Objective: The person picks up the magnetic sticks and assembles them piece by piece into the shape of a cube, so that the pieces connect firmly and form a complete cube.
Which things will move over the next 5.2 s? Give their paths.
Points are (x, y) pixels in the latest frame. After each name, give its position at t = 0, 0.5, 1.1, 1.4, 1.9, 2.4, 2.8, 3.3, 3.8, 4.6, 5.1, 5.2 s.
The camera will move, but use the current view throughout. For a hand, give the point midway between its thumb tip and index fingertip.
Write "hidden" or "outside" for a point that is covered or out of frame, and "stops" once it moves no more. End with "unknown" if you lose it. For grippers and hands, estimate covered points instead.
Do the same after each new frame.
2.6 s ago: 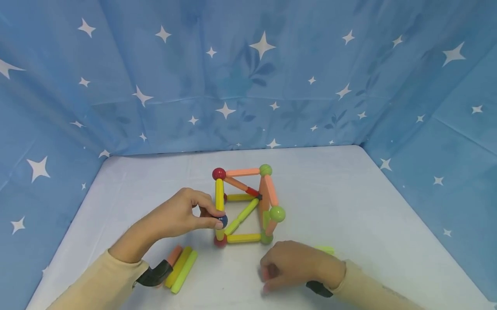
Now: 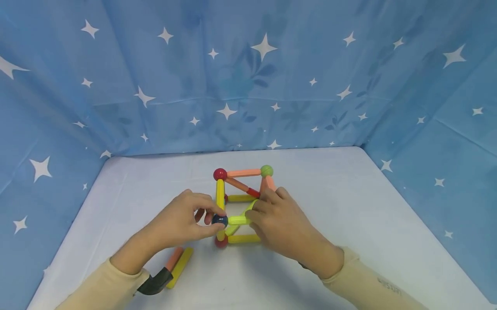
short lime green magnetic stick: (323, 250) (323, 250) (323, 250) (323, 250) (323, 250) (323, 250) (322, 250) (274, 254) hidden hidden (258, 234) (258, 234)
right hand: (255, 224) (269, 220) (285, 226) (285, 224) (288, 226) (321, 244) (323, 252) (274, 260) (254, 239) (254, 242) (202, 284) (196, 284)

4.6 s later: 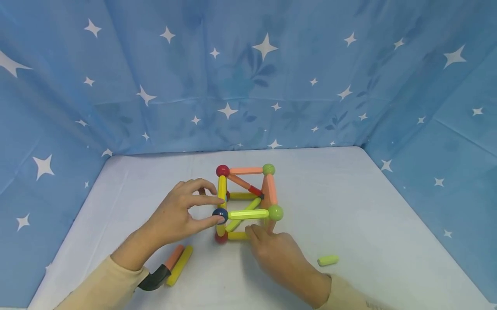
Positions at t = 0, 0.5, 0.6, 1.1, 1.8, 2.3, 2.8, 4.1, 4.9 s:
long yellow magnetic stick: (180, 265) (180, 265) (180, 265) (186, 273) (237, 243) (240, 230) (239, 228) (241, 260) (241, 233)
right hand: (255, 241) (203, 282) (197, 281) (196, 275) (239, 248) (246, 236) (246, 235) (241, 269) (246, 235)

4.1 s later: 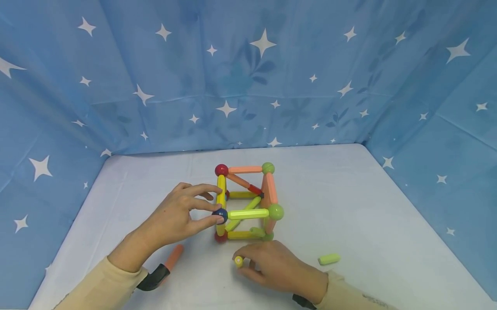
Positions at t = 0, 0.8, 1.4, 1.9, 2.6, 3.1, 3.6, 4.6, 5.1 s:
short lime green magnetic stick: (329, 259) (329, 259) (329, 259) (329, 259) (329, 259) (329, 259) (329, 259) (313, 211) (258, 174)
long yellow magnetic stick: (240, 261) (240, 233) (239, 227) (241, 225) stops
right hand: (240, 269) (245, 235) (248, 234) (260, 242) (274, 237) (275, 233) (300, 236) (313, 217) (262, 180)

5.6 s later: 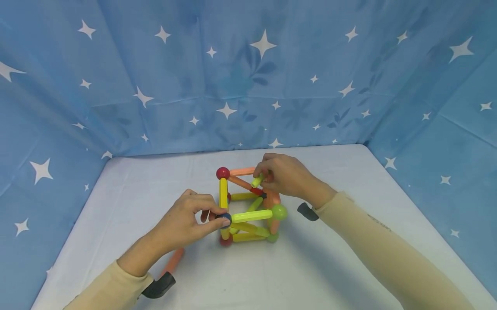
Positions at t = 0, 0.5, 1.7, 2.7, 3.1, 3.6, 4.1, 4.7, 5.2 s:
long orange magnetic stick: (173, 263) (173, 263) hidden (180, 270) (206, 291) (245, 306) (268, 300) (242, 204) (242, 198)
right hand: (263, 184) (260, 190) (184, 278) (191, 286) (218, 308) outside (272, 309) (247, 212) (244, 204)

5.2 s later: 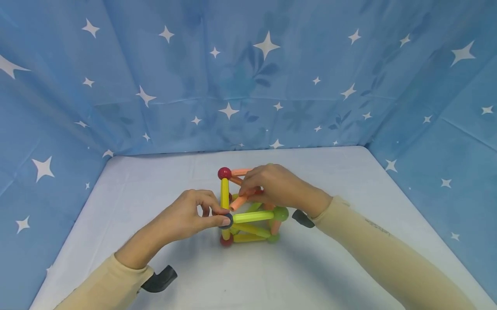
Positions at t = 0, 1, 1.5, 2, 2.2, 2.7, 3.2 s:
long orange magnetic stick: (244, 198) (247, 190) (243, 188) (242, 199) (243, 200) (242, 201) hidden
right hand: (246, 204) (245, 194) (242, 192) (244, 205) stops

